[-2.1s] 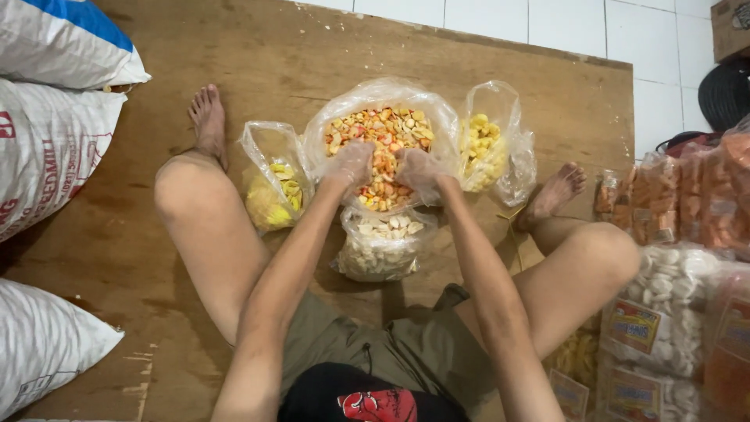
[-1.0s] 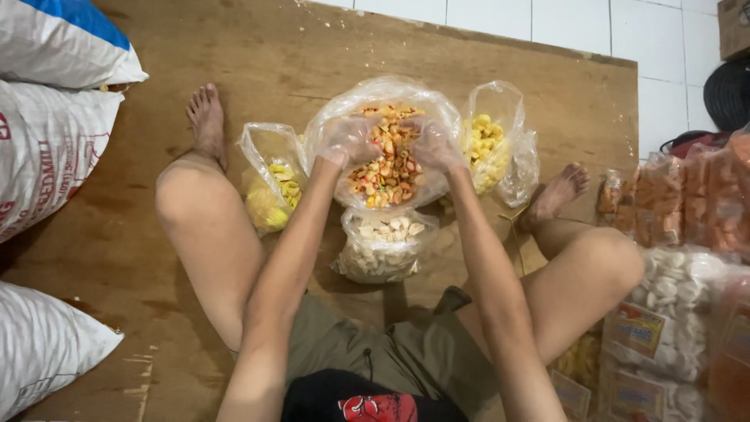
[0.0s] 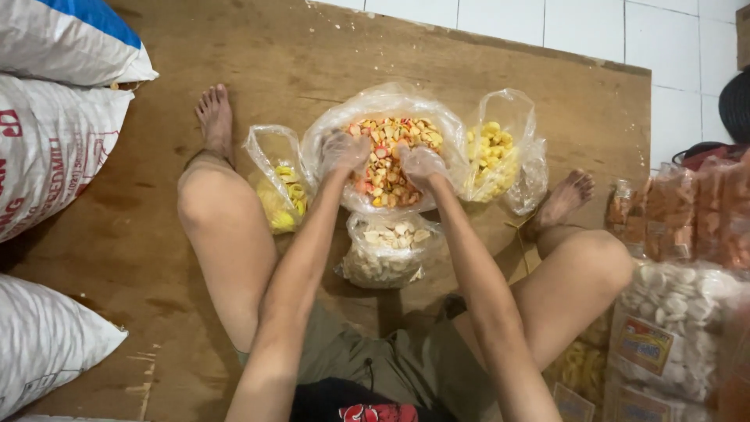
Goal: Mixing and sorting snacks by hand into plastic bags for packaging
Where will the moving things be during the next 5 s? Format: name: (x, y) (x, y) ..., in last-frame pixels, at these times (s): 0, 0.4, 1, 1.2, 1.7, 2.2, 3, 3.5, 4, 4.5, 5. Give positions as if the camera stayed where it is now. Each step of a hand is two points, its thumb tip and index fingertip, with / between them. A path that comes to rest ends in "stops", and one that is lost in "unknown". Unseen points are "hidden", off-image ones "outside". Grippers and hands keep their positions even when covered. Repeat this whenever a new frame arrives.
left hand: (372, 144)/(349, 146) (384, 137)/(362, 151) (366, 143)/(365, 142) (364, 140)/(366, 135) (376, 123)/(376, 135) (372, 106)/(374, 120) (383, 121)/(388, 114) (383, 129)/(407, 123) (365, 158)/(361, 145) (361, 158)/(356, 154) (386, 152)/(380, 144)
right hand: (390, 153)/(410, 168) (394, 160)/(398, 163) (395, 114)/(403, 149) (385, 118)/(400, 156) (390, 114)/(398, 136) (413, 114)/(405, 133) (411, 129)/(399, 114) (406, 135)/(403, 127) (420, 161)/(426, 163) (412, 148)/(415, 151) (408, 216)/(411, 216)

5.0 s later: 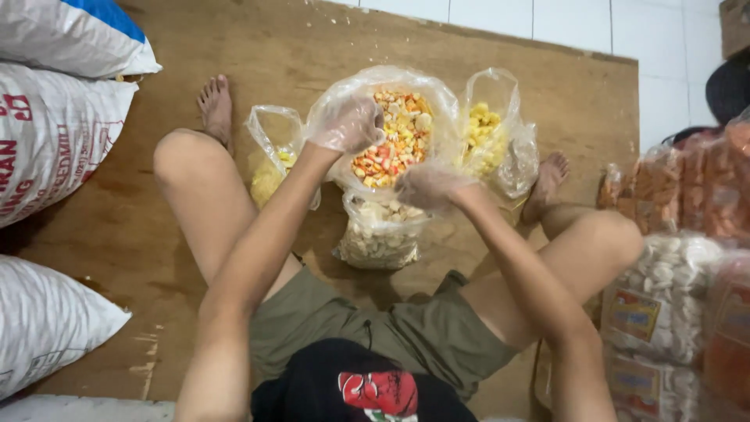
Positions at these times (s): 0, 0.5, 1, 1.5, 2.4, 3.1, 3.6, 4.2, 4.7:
yellow cracker piece: hidden hidden hidden hidden (399, 115) (339, 110) hidden hidden hidden
left hand: (379, 141)/(373, 135) (401, 231)/(397, 214) (402, 214)/(396, 223) (388, 157)/(376, 159) (397, 130)/(396, 119) (334, 111)/(327, 111) (305, 127)/(305, 128) (378, 156)/(380, 151) (386, 155)/(382, 152)
right hand: (400, 201)/(404, 202) (420, 193)/(424, 193) (426, 198)/(435, 196) (421, 148)/(424, 143) (391, 136)/(397, 129) (322, 124)/(327, 114) (294, 161)/(284, 153) (413, 158)/(413, 154) (409, 154)/(405, 146)

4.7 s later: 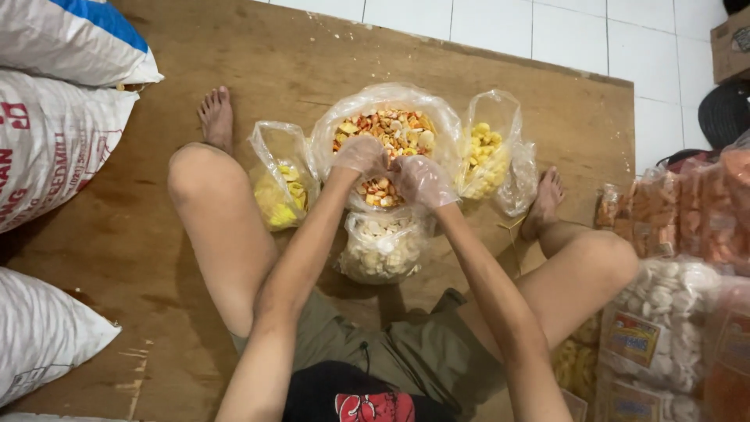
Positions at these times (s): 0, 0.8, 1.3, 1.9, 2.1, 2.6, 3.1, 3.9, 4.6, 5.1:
left hand: (384, 175)/(381, 172) (378, 189)/(373, 182) (378, 231)/(371, 226) (380, 165)/(377, 162) (387, 147)/(386, 146) (381, 141)/(378, 139) (386, 156)/(388, 157) (390, 169)/(385, 168) (376, 219)/(368, 215) (364, 164)/(365, 157)
right hand: (407, 174)/(403, 166) (401, 185)/(404, 187) (405, 231)/(416, 228) (405, 165)/(402, 146) (399, 156)/(401, 141) (386, 148)/(388, 139) (403, 151)/(394, 146) (395, 179)/(398, 170) (408, 225)/(414, 222) (391, 175)/(387, 165)

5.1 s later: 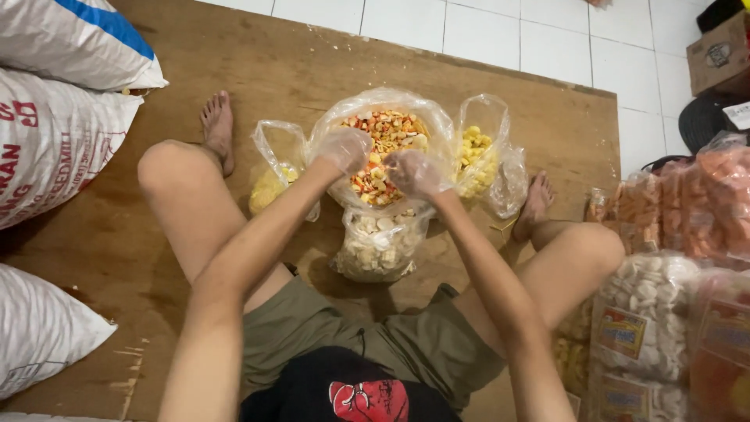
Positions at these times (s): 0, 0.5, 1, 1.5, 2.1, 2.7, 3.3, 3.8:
left hand: (362, 166)/(363, 159) (365, 153)/(359, 153) (372, 156)/(365, 159) (381, 222)/(374, 223) (375, 206)/(373, 206) (382, 181)/(376, 189) (387, 179)/(380, 175) (392, 213)/(388, 217)
right hand: (388, 174)/(385, 165) (381, 171)/(381, 169) (409, 153)/(408, 152) (415, 215)/(420, 220) (411, 200)/(414, 200) (392, 187)/(395, 180) (399, 179)/(409, 175) (397, 166)/(405, 161)

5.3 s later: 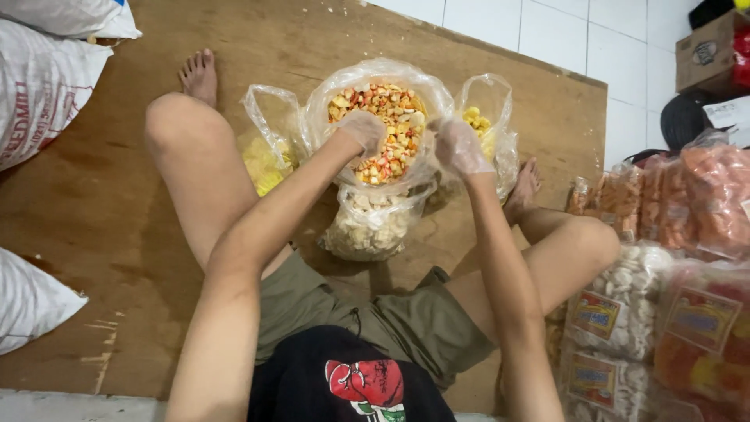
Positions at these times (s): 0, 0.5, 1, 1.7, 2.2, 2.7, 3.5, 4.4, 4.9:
round white cracker: hidden hidden hidden (407, 120) (418, 132) hidden hidden hidden hidden
left hand: (364, 147)/(363, 149) (355, 117)/(353, 109) (351, 88)/(349, 97) (385, 113)/(381, 120) (385, 148)/(372, 150) (383, 209)/(377, 208) (379, 147)/(366, 129) (356, 95)/(351, 111) (384, 91)/(369, 102)
right hand: (433, 145)/(425, 134) (402, 138)/(406, 139) (404, 136)/(407, 128) (410, 127)/(409, 123) (424, 143)/(422, 136) (417, 203)/(414, 199) (399, 136)/(397, 125) (378, 101)/(384, 128) (383, 103)/(385, 118)

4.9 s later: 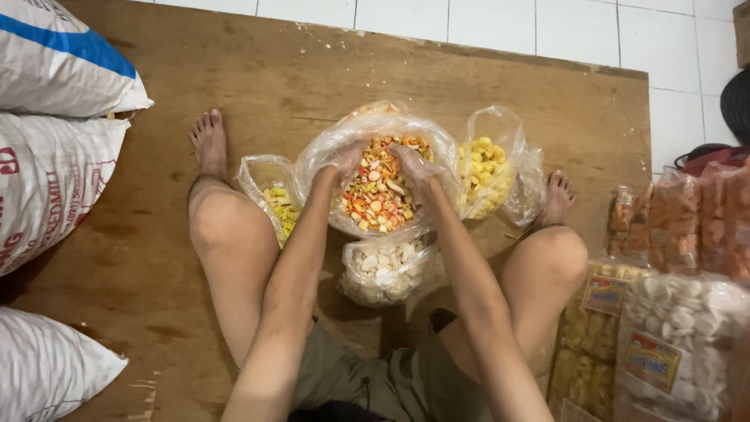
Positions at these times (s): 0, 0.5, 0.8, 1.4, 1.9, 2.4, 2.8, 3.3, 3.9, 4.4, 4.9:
handful of mixed colorful crackers: (379, 176) (385, 180) (381, 188) (378, 196) (375, 202) (378, 206) (376, 201) (380, 204) (381, 206) (380, 209) (386, 205)
left hand: (380, 135)/(369, 143) (398, 143)/(375, 147) (396, 161)/(376, 157) (386, 167)/(369, 169) (388, 164)/(373, 179) (394, 167)/(387, 175) (390, 162)/(385, 167) (400, 177)/(398, 178) (396, 179)/(397, 191) (395, 191)/(399, 200) (400, 196)/(388, 191)
right hand: (381, 145)/(389, 155) (395, 149)/(395, 160) (392, 161)/(387, 172) (399, 174)/(383, 173) (399, 189)/(382, 182) (413, 205)/(386, 185) (403, 209)/(393, 191) (404, 200)/(403, 197) (411, 200)/(432, 207) (417, 193)/(411, 206) (421, 192)/(426, 188)

